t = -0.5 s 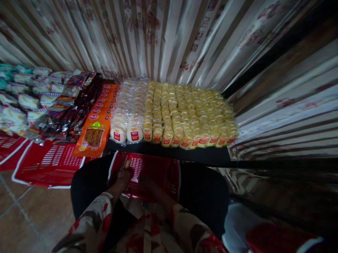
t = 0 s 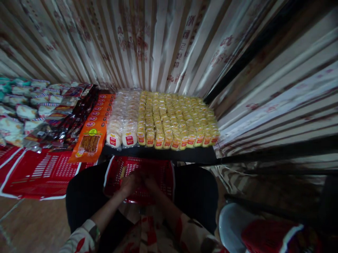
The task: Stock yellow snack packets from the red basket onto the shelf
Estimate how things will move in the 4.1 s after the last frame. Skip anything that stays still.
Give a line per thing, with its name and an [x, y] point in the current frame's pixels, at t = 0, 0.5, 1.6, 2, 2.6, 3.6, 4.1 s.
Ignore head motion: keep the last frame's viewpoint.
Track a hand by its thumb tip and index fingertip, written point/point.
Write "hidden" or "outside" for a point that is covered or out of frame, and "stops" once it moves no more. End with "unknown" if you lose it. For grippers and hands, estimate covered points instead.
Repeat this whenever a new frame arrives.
yellow snack packet: hidden [145, 170] [150, 185] [149, 174] [149, 150] [150, 147] [151, 145]
right hand: [140, 172]/[138, 176] [145, 173]/[144, 167] [152, 183]/[150, 181] [152, 176]/[150, 173] [155, 158]/[152, 152] [155, 157]/[153, 144] [155, 157]/[154, 144]

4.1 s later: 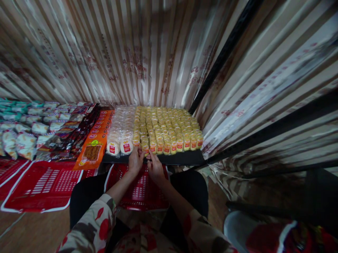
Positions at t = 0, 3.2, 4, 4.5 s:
yellow snack packet: hidden [147, 176] [153, 178] [161, 172]
left hand: [143, 152]/[142, 151] [135, 184]/[141, 176] [147, 179]/[147, 173] [158, 177]/[154, 175]

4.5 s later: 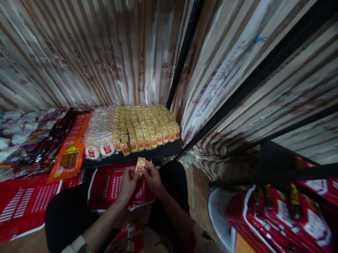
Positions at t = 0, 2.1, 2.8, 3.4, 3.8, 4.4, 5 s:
yellow snack packet: [134, 146] [134, 146] [134, 146] [134, 146] [134, 146] [133, 145] [147, 156]
yellow snack packet: [126, 150] [126, 150] [126, 150] [126, 150] [126, 148] [126, 151] [135, 154]
yellow snack packet: [140, 166] [179, 136] [179, 135] [178, 136] stops
left hand: [139, 171]/[136, 170] [179, 140]/[180, 139] [175, 141]/[176, 144] [137, 162]/[141, 160] [124, 152]/[121, 149] [126, 156]/[123, 155] [147, 160]/[143, 156]

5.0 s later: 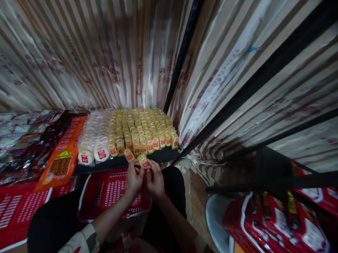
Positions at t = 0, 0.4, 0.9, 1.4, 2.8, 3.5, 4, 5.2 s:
yellow snack packet: [143, 161] [161, 148] [169, 143] stops
yellow snack packet: [129, 156] [129, 156] [129, 156] [129, 156] [131, 161] [131, 161] [134, 162] [163, 144]
left hand: [142, 166]/[139, 161] [161, 151]/[159, 150] [167, 145]/[167, 143] [167, 145]/[166, 145] [136, 161]/[128, 154] [135, 163]/[129, 154] [138, 164]/[131, 154] [162, 148]/[161, 140]
right hand: [149, 169]/[146, 159] [164, 163]/[165, 151] [169, 159]/[171, 148] [169, 158]/[170, 146] [165, 156]/[164, 145] [166, 155]/[165, 144] [165, 155]/[165, 144] [169, 155]/[167, 145]

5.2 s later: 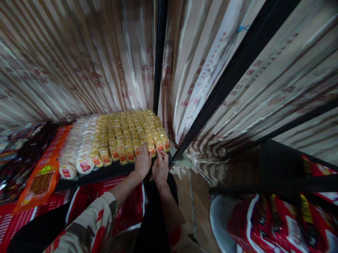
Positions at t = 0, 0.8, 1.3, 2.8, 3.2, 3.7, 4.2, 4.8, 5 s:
left hand: [150, 153]/[149, 144] [151, 151]/[151, 144] [151, 151]/[152, 144] [137, 168]/[142, 160] [131, 171]/[133, 158] [133, 169]/[133, 155] [131, 173]/[131, 160] [126, 169]/[125, 156] [126, 169]/[125, 157]

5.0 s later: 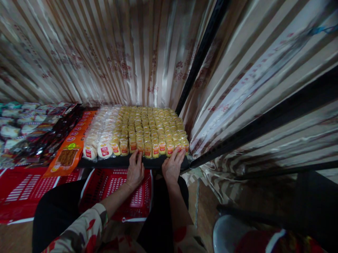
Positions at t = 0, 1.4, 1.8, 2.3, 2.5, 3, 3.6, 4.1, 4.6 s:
left hand: [141, 164]/[142, 152] [146, 169]/[155, 158] [143, 172]/[152, 162] [141, 168]/[147, 157] [140, 167]/[146, 156] [144, 165]/[145, 153] [136, 161]/[137, 150] [75, 132]/[80, 128] [81, 121]/[90, 122]
right hand: [170, 159]/[179, 147] [171, 159]/[179, 149] [171, 160]/[178, 149] [160, 162]/[158, 153] [157, 163]/[155, 153] [155, 147]/[156, 136] [148, 145]/[148, 133] [136, 144]/[135, 133] [143, 140]/[144, 129]

